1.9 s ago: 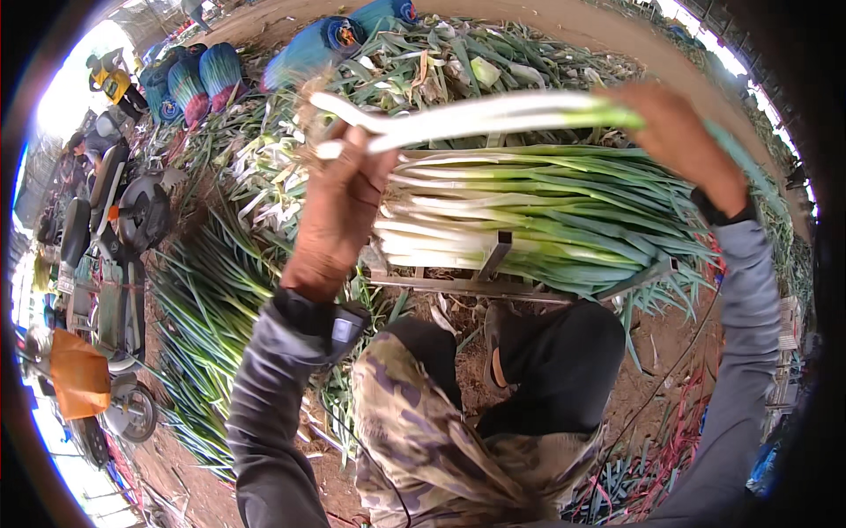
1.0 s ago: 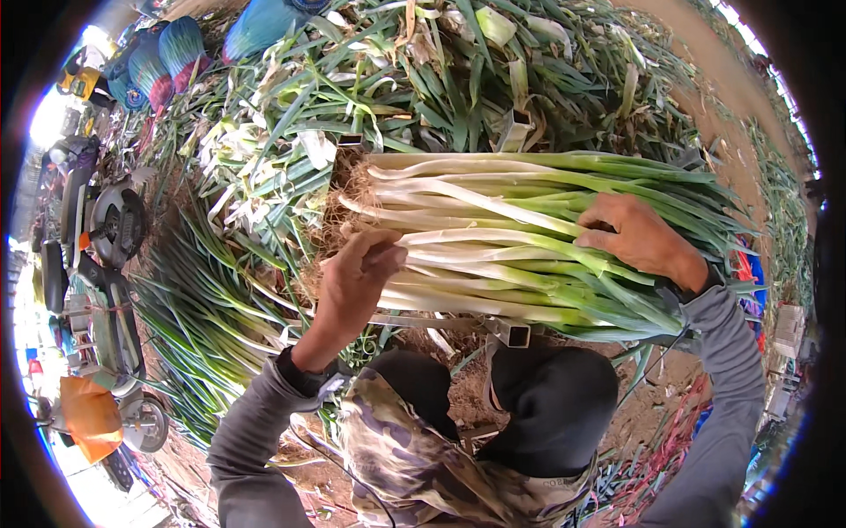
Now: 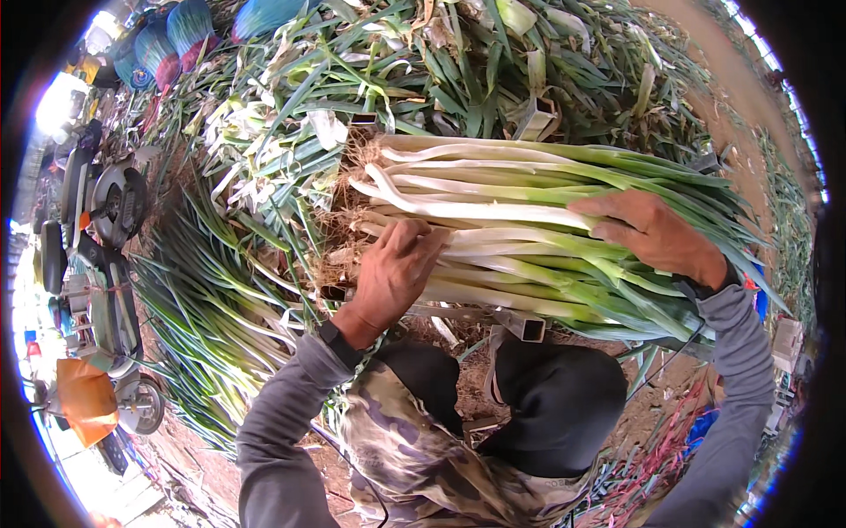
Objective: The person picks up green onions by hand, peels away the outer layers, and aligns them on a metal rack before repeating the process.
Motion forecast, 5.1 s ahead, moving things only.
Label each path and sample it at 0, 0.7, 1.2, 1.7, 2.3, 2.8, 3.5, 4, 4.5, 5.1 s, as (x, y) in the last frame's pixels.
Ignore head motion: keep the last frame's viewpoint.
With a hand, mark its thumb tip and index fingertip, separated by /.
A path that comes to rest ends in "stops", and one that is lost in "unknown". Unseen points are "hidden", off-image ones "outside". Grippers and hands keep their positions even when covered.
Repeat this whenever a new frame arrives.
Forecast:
pair of green onions with curved stalks: (549, 222) (512, 218) (517, 230) (535, 227) hidden hidden hidden hidden hidden hidden
pair of long green onions: hidden hidden hidden hidden hidden (242, 421) (244, 439) (249, 435) (251, 433) (217, 426)
left hand: (433, 251)/(444, 233) (436, 266)/(445, 238) (433, 224)/(425, 196) (428, 210)/(421, 180) (316, 321)/(318, 303) (300, 444)/(299, 449) (289, 454)/(286, 460) (298, 446)/(298, 447) (296, 440)/(303, 439) (239, 430)/(244, 415)
right hand: (598, 233)/(577, 203) (555, 217)/(539, 213) (586, 243)/(583, 200) (587, 257)/(584, 219) (702, 250)/(694, 215) (667, 178)/(657, 153) (649, 204)/(641, 190) (632, 215)/(626, 203) (639, 220)/(632, 205) (619, 195)/(615, 186)

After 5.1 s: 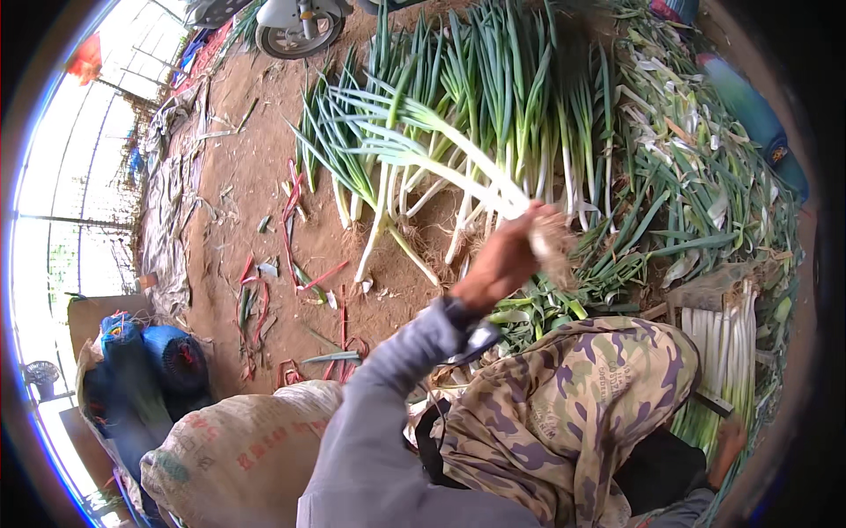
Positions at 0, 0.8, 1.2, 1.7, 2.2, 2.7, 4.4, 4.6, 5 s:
pair of long green onions: (447, 152) (683, 216) (695, 231) (732, 311) (726, 324) (737, 344) hidden hidden (759, 402)
single green onion: (381, 205) (381, 205) (381, 205) (394, 180) (396, 172) (364, 92) hidden hidden hidden
left hand: (514, 204)/(528, 204) (806, 343)/(810, 333) (787, 410)/(791, 394) (391, 211)/(372, 197) (393, 216)/(380, 208) (361, 133)/(351, 128) unknown
right hand: (736, 418)/(733, 414) (714, 271)/(728, 227) (740, 265)/(745, 244) (768, 364)/(781, 352) (771, 373)/(775, 355) (762, 381)/(775, 365) unknown

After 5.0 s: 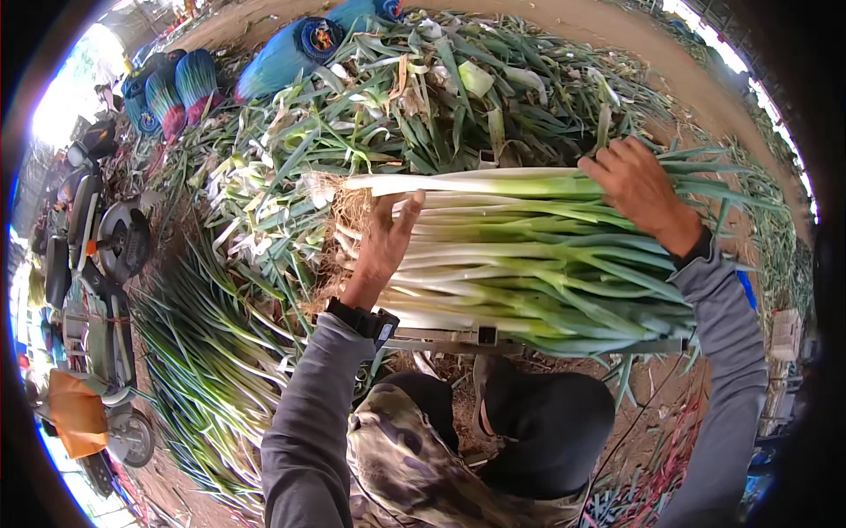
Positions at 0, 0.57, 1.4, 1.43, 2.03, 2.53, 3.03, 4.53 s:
pair of long green onions: (542, 183) (518, 267) (508, 272) (511, 273) (514, 258) (514, 239) (522, 196) (516, 201)
left hand: (423, 201)/(412, 195) (428, 237)/(409, 211) (432, 235)/(410, 205) (430, 236)/(409, 206) (427, 228)/(405, 202) (405, 253)/(396, 225) (444, 241)/(427, 208) (432, 202)/(425, 180)
right hand: (604, 180)/(586, 159) (563, 254)/(547, 230) (517, 199)/(516, 186) (516, 200)/(515, 186) (550, 249)/(545, 222) (564, 244)/(545, 224) (562, 208)/(548, 190) (540, 208)/(543, 203)

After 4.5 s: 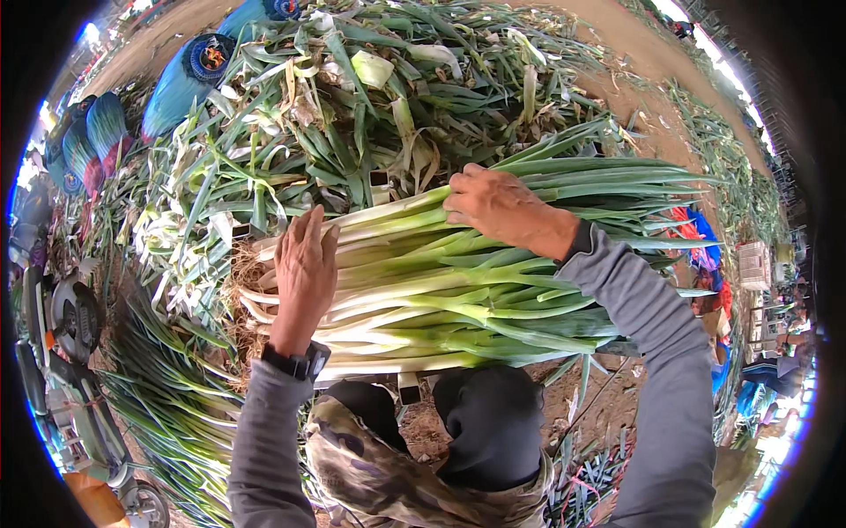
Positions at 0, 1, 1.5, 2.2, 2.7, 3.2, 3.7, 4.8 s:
pair of long green onions: (430, 206) (463, 198) (463, 198) hidden hidden hidden hidden hidden
bunch of three green onions: hidden hidden hidden hidden hidden (240, 510) (258, 520) (239, 505)
left hand: (331, 235)/(320, 211) (335, 238)/(333, 226) (337, 236)/(335, 224) (351, 216)/(343, 199) (263, 390)/(259, 347) (298, 502)/(303, 497) (301, 499)/(307, 505) (275, 510)/(273, 513)
right hand: (456, 218)/(458, 210) (513, 154)/(540, 163) (608, 186)/(615, 169) unknown

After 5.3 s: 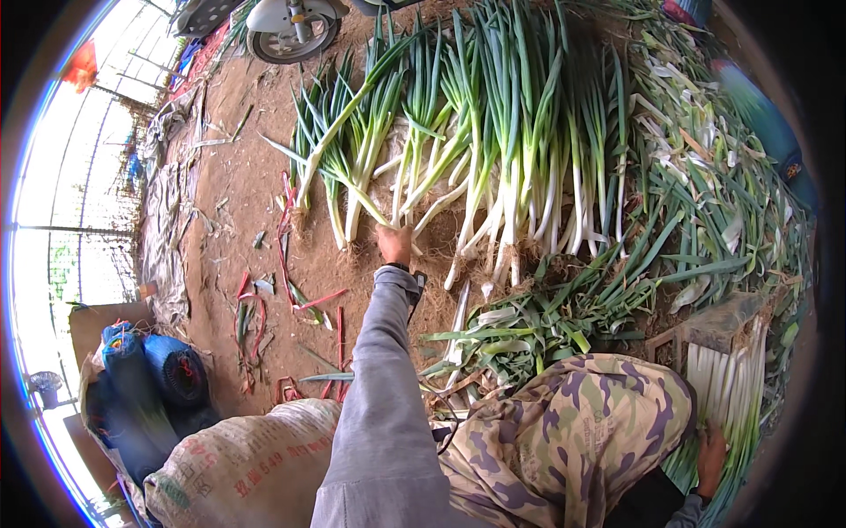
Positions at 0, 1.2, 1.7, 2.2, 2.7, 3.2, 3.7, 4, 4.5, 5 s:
bunch of three green onions: (407, 185) (457, 164) (629, 241) (604, 265) (595, 265) (667, 312) (737, 367) (767, 318) (776, 329) (777, 326)
left hand: (395, 226)/(377, 227) (489, 204)/(496, 198) (676, 270)/(678, 266) (657, 286)/(670, 292) (666, 287)/(682, 297) (668, 350)/(711, 280) (744, 405)/(746, 378) (798, 392)/(801, 355) unknown
right hand: (702, 430)/(708, 418) (706, 427)/(715, 411) (749, 369)/(766, 320) (674, 337)/(679, 300) (678, 330)/(680, 302) (714, 363)/(714, 344) unknown

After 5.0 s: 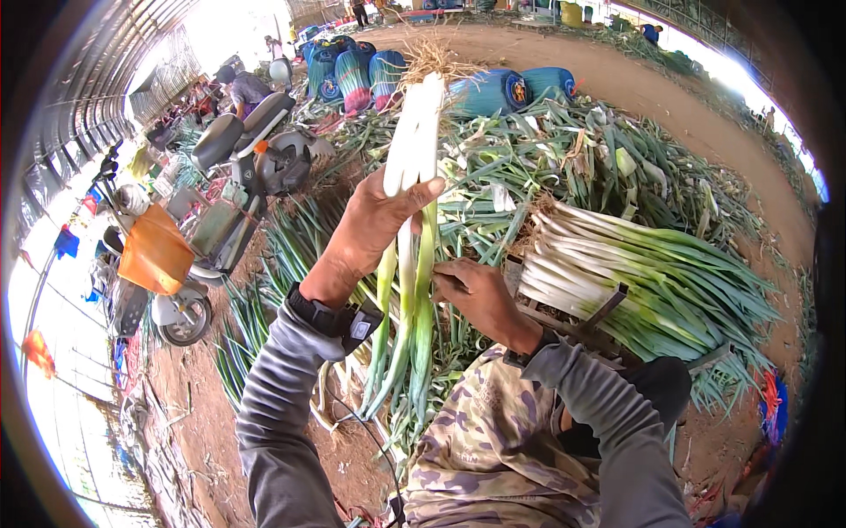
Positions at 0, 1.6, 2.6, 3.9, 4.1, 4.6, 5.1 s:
bunch of three green onions: (407, 238) (418, 263) (438, 267) (394, 278) (375, 272) (428, 173) (809, 198)
pale strip of onion skin: hidden hidden (593, 89) (570, 127) hidden hidden hidden
left hand: (444, 187)/(431, 190) (433, 217)/(438, 221) (479, 238)/(466, 236) (416, 226)/(408, 228) (384, 198)/(381, 200) (387, 36)/outside unknown
right hand: (438, 285)/(432, 267) (444, 255)/(448, 248) (665, 76)/(647, 59) (564, 159)/(561, 155) (468, 303)/(460, 253) (384, 219)/(473, 144) unknown

